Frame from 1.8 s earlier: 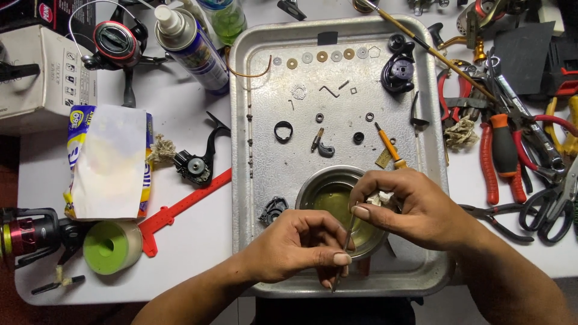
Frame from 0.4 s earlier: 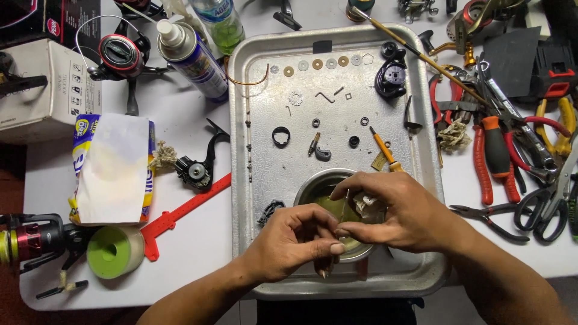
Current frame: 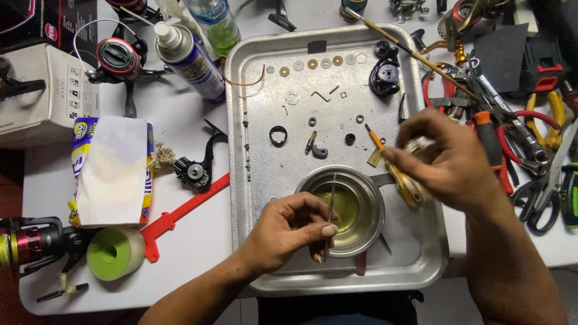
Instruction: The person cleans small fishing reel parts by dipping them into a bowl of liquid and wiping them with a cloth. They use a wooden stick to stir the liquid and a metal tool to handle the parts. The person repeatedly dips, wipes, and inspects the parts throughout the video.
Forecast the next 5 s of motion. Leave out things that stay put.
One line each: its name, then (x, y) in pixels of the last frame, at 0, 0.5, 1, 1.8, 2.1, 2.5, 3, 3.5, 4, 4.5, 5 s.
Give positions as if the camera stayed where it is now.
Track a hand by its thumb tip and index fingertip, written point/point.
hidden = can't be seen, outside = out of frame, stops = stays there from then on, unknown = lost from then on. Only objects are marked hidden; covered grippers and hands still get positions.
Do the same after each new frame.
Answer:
thin metal reel shaft: (330, 217) (318, 206) (325, 219) (259, 175) (264, 175) (263, 176) (283, 190) (309, 203) (320, 217) (317, 211) (322, 215)
crumpled white tissue: (418, 146) (479, 154) (476, 179) (463, 169) (454, 174) stops
round steel bowl: (340, 210) (340, 210) (340, 210) (340, 210) (340, 210) (333, 213) (325, 229) stops
small gray sandpaper strip: (383, 180) (383, 180) (383, 180) (383, 180) (383, 180) (383, 180) (383, 180) (371, 186) (362, 174) (348, 172) (341, 191)
left hand: (334, 231)/(331, 223) (320, 216)/(329, 207) (329, 233)/(329, 221) (261, 185)/(266, 176) (266, 185)/(272, 175) (267, 190)/(273, 179) (287, 198)/(293, 189) (312, 219)/(319, 208) (322, 228)/(330, 215) (320, 225)/(325, 216) (324, 230)/(329, 220)
right hand: (387, 156)/(398, 145) (473, 164)/(498, 141) (464, 184)/(465, 166) (449, 180)/(460, 154) (413, 175)/(417, 152) (365, 195)/(361, 174) (387, 177)/(386, 159) (377, 194)/(376, 177) (366, 174)/(361, 183) (354, 178)/(356, 171) (348, 192)/(340, 190)

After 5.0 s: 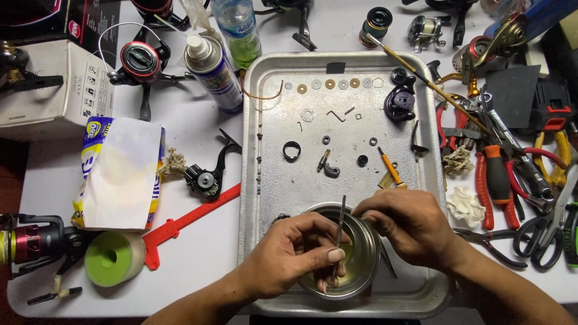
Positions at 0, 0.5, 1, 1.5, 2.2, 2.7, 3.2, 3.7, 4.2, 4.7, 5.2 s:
thin metal reel shaft: (339, 239) (343, 250) (342, 251) (343, 250) (342, 232) (343, 238) (346, 237) (348, 239) (347, 243) (349, 248) (351, 247)
small gray sandpaper strip: (359, 217) (352, 223) (353, 216) (355, 213) (346, 231) (350, 224) (355, 207) (356, 224) stops
left hand: (341, 255)/(345, 244) (347, 262)/(351, 253) (347, 261)/(354, 251) (347, 260)/(356, 251) (342, 252)/(340, 238) (344, 256)/(340, 251) (345, 256)/(347, 243) (346, 258)/(343, 252) (347, 264)/(345, 255) (353, 269)/(343, 261) (350, 264)/(344, 259)
right hand: (367, 218)/(356, 214) (354, 225)/(355, 226) (352, 220)/(358, 225) (357, 215)/(355, 220) (353, 230)/(364, 235) (347, 232)/(349, 212) (354, 214)/(351, 191) (355, 225)/(350, 211) (357, 220)/(345, 216) (348, 238)/(353, 240) (357, 233)/(355, 243)

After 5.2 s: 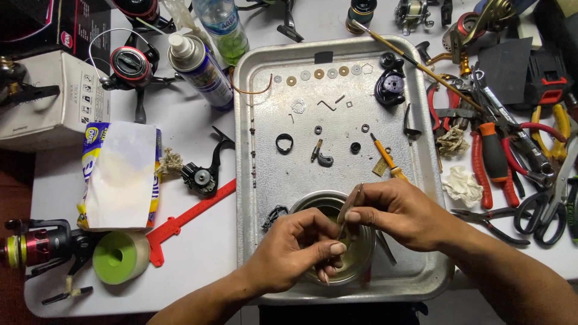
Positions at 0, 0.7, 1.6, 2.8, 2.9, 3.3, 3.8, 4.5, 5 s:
thin metal reel shaft: (341, 231) (341, 234) (330, 189) (335, 203) stops
small gray sandpaper strip: (347, 212) (346, 216) (340, 177) (342, 188) (343, 182) (344, 181) (342, 185) stops
left hand: (341, 248)/(336, 243) (344, 250)/(333, 242) (330, 198)/(332, 195) (335, 212)/(342, 213) (333, 208)/(341, 211) (337, 214)/(340, 209) (336, 213)/(341, 213) (335, 211)/(345, 215) (336, 210)/(350, 214)
right hand: (346, 216)/(345, 227) (345, 224)/(340, 229) (336, 170)/(342, 183) (334, 194)/(338, 198) (338, 182)/(342, 195) (339, 183)/(344, 193) (335, 191)/(340, 194) (336, 188)/(339, 196) (339, 181)/(341, 192)

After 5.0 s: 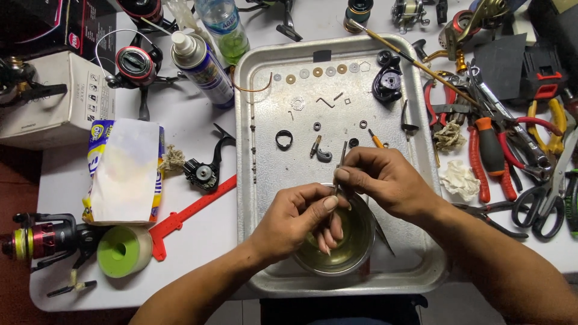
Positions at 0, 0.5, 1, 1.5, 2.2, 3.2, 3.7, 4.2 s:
right hand: (335, 172)/(338, 183) (336, 169)/(336, 182) (336, 191)/(339, 186) (338, 173)/(346, 187) (339, 179)/(345, 189) (333, 185)/(333, 182) (334, 181)/(337, 176) (337, 188)/(338, 184)

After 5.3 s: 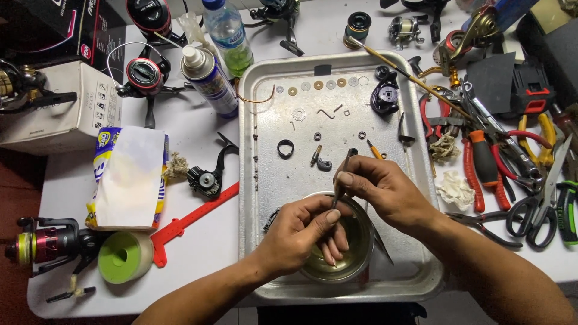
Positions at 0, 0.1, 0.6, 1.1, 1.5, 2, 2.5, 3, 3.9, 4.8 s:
right hand: (340, 178)/(342, 193) (334, 188)/(338, 191) (335, 197)/(340, 195) (337, 195)/(341, 189) (338, 188)/(335, 187) (335, 193)/(338, 194) (337, 197)/(342, 199) (335, 199)/(339, 196) (336, 197)/(341, 198) (345, 178)/(345, 194)

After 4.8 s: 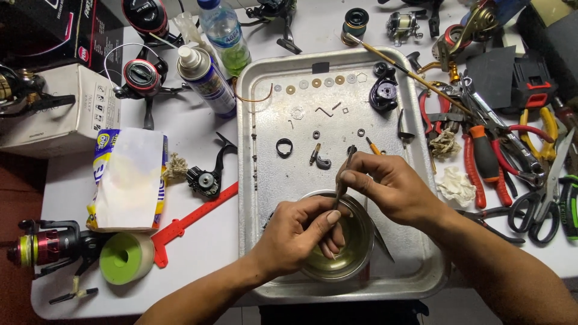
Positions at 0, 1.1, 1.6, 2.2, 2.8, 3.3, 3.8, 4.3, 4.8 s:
left hand: (338, 215)/(351, 215) (339, 214)/(344, 230) (339, 216)/(353, 226) (339, 215)/(350, 223) (339, 214)/(349, 217) (337, 213)/(346, 226) (340, 216)/(345, 214) (337, 212)/(350, 218) (338, 215)/(350, 224)
right hand: (343, 176)/(343, 192) (332, 197)/(338, 197) (336, 182)/(339, 197) (333, 191)/(336, 194) (334, 190)/(336, 187) (332, 193)/(334, 191) (343, 172)/(349, 186) (345, 167)/(338, 189) (342, 173)/(341, 190)

